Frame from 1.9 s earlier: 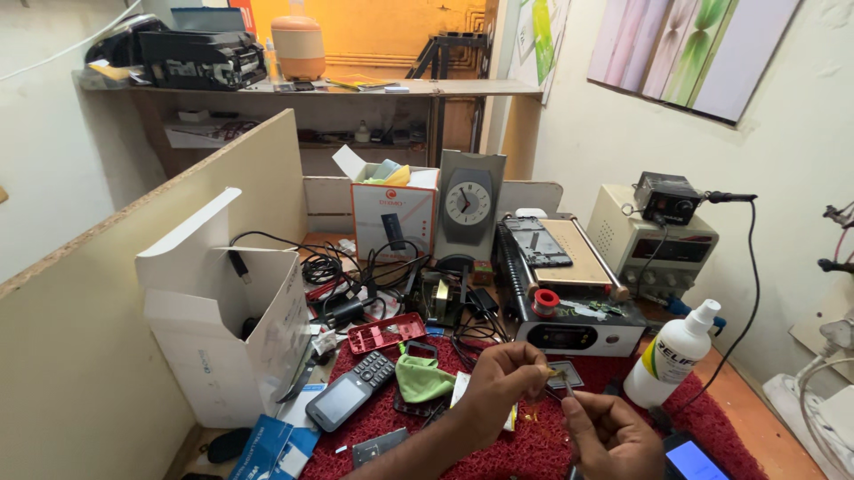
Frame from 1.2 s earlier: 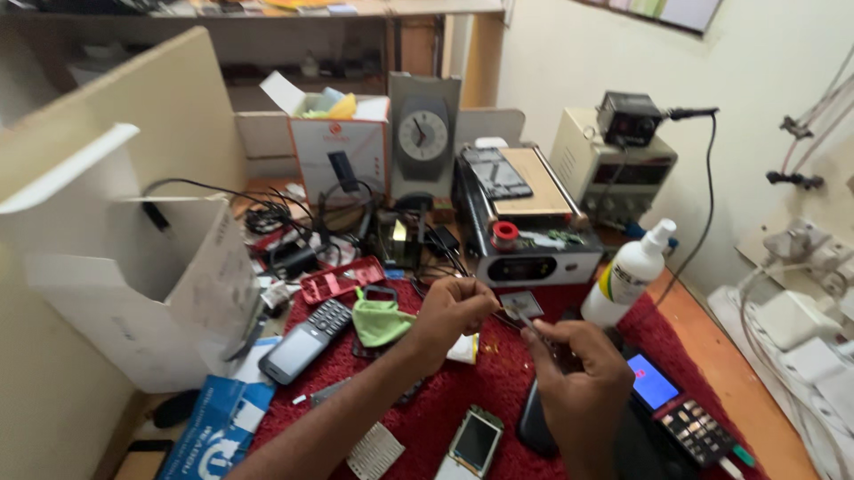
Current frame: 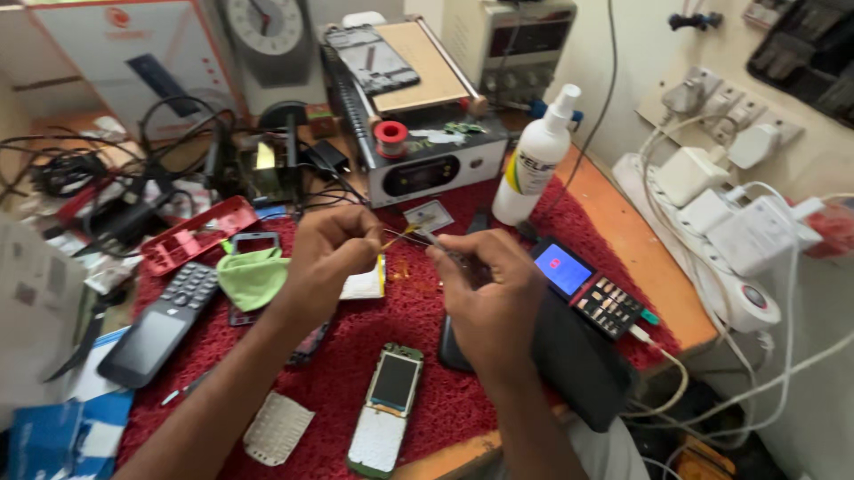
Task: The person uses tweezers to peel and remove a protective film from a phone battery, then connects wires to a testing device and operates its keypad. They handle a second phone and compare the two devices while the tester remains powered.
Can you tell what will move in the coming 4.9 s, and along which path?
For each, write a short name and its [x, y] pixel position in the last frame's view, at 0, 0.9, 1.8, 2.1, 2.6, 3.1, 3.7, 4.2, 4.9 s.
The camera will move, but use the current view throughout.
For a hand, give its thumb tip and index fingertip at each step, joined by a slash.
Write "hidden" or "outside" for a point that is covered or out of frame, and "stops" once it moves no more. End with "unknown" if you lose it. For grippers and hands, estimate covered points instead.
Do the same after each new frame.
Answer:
metal tweezers: [443, 249] [423, 276] [437, 259] [410, 297] [436, 302] stops
black and red keypad phone with lit screen: [586, 288] [586, 288] [586, 288] [586, 288] [578, 287] [588, 274] [647, 206] [655, 211] [658, 210]
white charging cable: [662, 352] [662, 352] [662, 352] [662, 352] hidden hidden [634, 311] [636, 308] [634, 298]
left hand: [375, 246]/[372, 252] [349, 240]/[348, 246] [298, 186]/[301, 207] [334, 204]/[316, 210] [341, 221]/[322, 205] [352, 223]/[351, 212] [356, 228]/[359, 215] stops
right hand: [434, 253]/[446, 243] [409, 274]/[416, 262] [423, 260]/[428, 256] [401, 295]/[411, 275] [582, 306]/[596, 259] [592, 282]/[587, 256] [646, 254]/[634, 195] [646, 253]/[633, 205] [649, 253]/[636, 202]

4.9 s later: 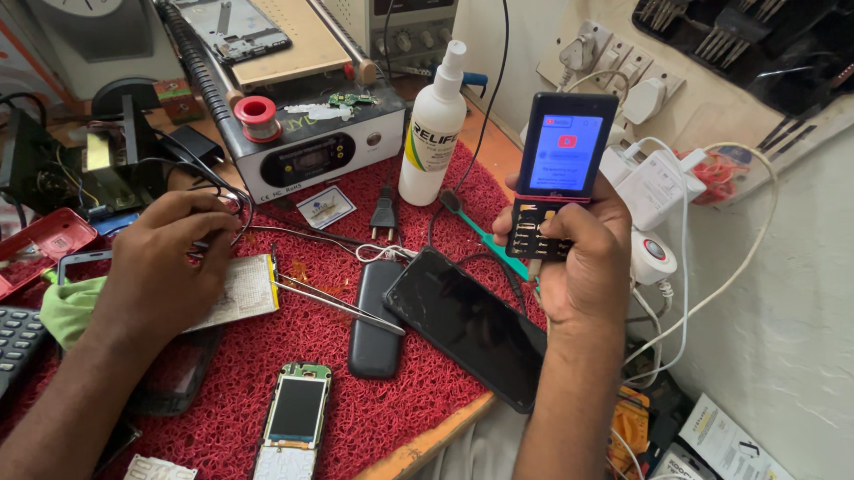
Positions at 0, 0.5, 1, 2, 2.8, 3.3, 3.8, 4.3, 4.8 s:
left hand: [231, 237]/[236, 221] [231, 237]/[235, 217] [226, 235]/[235, 217] [228, 223]/[229, 205] [237, 226]/[233, 210] stops
right hand: [555, 226]/[539, 171] [558, 226]/[539, 171] [564, 213]/[540, 164] [564, 215]/[536, 170] [561, 214]/[532, 172] [562, 214]/[539, 168] [557, 205]/[539, 171] [556, 218]/[538, 170] [554, 220]/[540, 169]

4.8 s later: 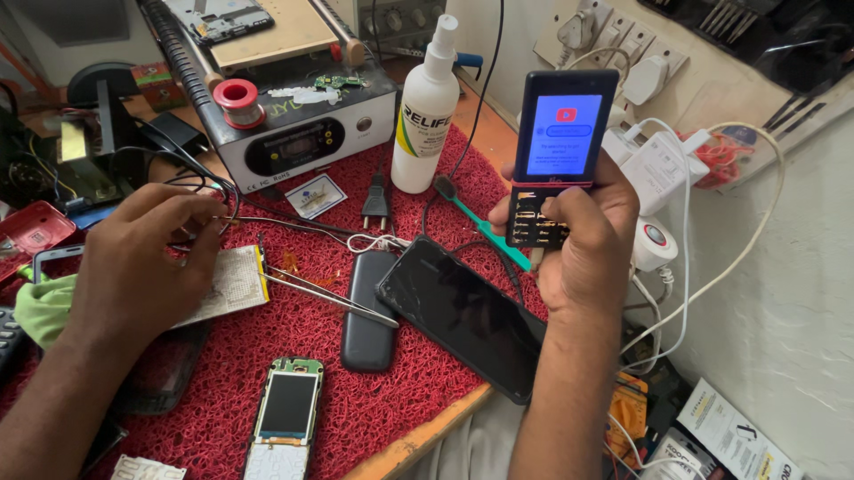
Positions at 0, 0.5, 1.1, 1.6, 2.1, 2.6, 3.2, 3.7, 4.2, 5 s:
black and red keypad phone with lit screen: [559, 161] [561, 158] [557, 158] [558, 159] [560, 157] [552, 151] [524, 151] [501, 197] [489, 221] [480, 181]
black Jio keypad phone with dark screen: [9, 339] [9, 339] [9, 339] [9, 339] [9, 339] [9, 339] [9, 339] [9, 339] outside outside
white charging cable: [536, 272] [535, 272] [535, 273] [535, 273] [537, 276] [514, 326] [490, 336] [499, 309] [505, 294] [477, 315]
left hand: [218, 229]/[219, 206] [218, 230]/[220, 213] [222, 228]/[219, 209] [220, 229]/[219, 209] [219, 226]/[219, 209] [220, 225]/[218, 210] [215, 226]/[212, 206] [170, 221]/[161, 200] outside outside
right hand: [554, 203]/[538, 149] [561, 202]/[542, 148] [557, 207]/[540, 146] [556, 205]/[539, 150] [563, 205]/[544, 144] [564, 264]/[524, 156] [546, 281]/[506, 174] unknown

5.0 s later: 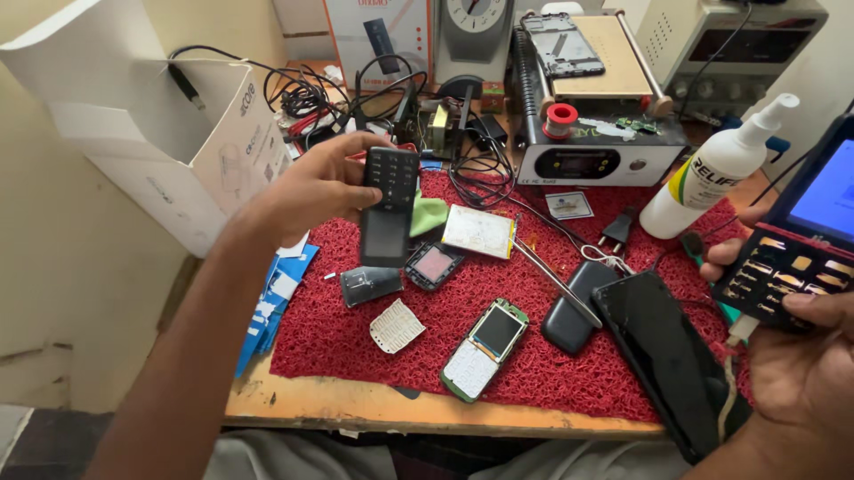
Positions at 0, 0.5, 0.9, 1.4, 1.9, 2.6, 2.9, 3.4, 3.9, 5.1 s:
black and red keypad phone with lit screen: [806, 240] [826, 237] [829, 220] [808, 176] [707, 207] [690, 233] [687, 235] [683, 236] [686, 233] [731, 228]
black Jio keypad phone with dark screen: [387, 207] [386, 269] [467, 170] [542, 129] [597, 200] [585, 230] [583, 231] [580, 232] [579, 231] [588, 232]
white charging cable: [730, 360] [729, 356] [727, 328] [694, 297] [656, 333] [653, 348] [652, 348] [648, 345] [650, 344] [664, 346]
left hand: [377, 194]/[391, 153] [360, 286]/[368, 256] [452, 202]/[456, 196] [555, 164]/[549, 121] [585, 215]/[615, 187] [581, 250]/[606, 216] [580, 254]/[604, 222] [572, 263]/[603, 222] [569, 267]/[600, 225] [568, 268]/[600, 227]
right hand: [786, 301]/[772, 245] [786, 305]/[809, 221] [775, 275]/[825, 180] [752, 238]/[787, 142] [685, 275]/[703, 178] [687, 303]/[693, 203] [683, 300]/[687, 207] [677, 299]/[684, 208] [680, 298]/[688, 206] [675, 295]/[739, 204]

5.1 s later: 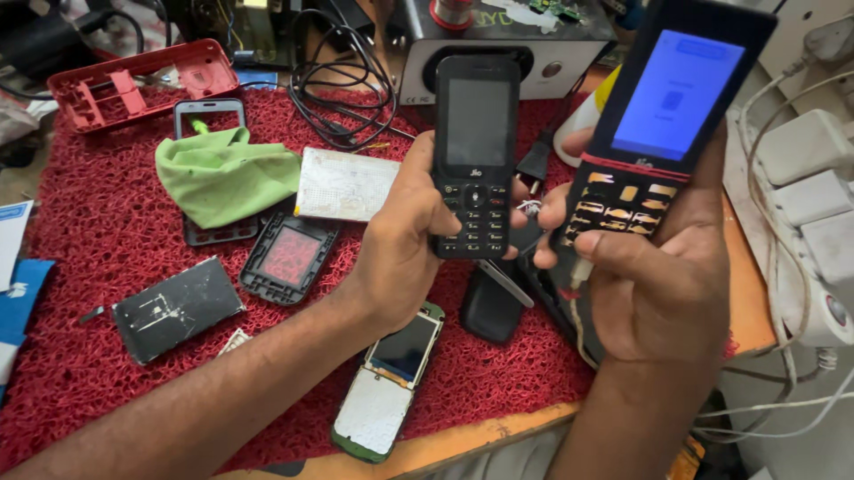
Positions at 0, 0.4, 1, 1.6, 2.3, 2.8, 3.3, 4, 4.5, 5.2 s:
black and red keypad phone with lit screen: [658, 136] [657, 145] [659, 146] [660, 146] [664, 145] [668, 146] [671, 144] [679, 142] stops
black Jio keypad phone with dark screen: [474, 157] [487, 166] [489, 168] [490, 170] [495, 169] [497, 170] [498, 171] [499, 172] stops
white charging cable: [574, 305] [585, 309] [592, 312] [595, 312] [597, 309] [596, 311] stops
left hand: [445, 211]/[483, 145] [454, 220]/[494, 146] [458, 226]/[498, 145] [460, 229]/[498, 145] [461, 232]/[503, 147] [466, 236]/[504, 148] [466, 237]/[507, 152] [468, 238]/[508, 156] stops
right hand: [588, 238]/[663, 99] [581, 247]/[668, 100] [590, 248]/[690, 84] [589, 251]/[684, 89] [591, 252]/[689, 89] [589, 250]/[689, 89] [593, 247]/[700, 89] stops

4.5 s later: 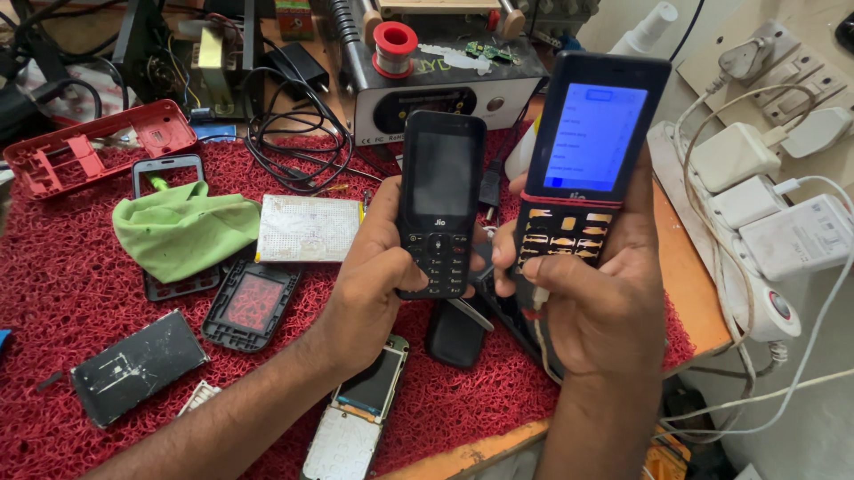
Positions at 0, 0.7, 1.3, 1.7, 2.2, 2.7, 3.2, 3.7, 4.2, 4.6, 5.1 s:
right hand: [530, 270]/[606, 117] [524, 272]/[601, 120] [535, 275]/[597, 121] [536, 273]/[601, 119] [534, 274]/[597, 119] [532, 274]/[594, 124] [529, 277]/[578, 125] [532, 268]/[587, 132] [530, 271]/[587, 131] [530, 269]/[588, 129] [560, 270]/[575, 128]

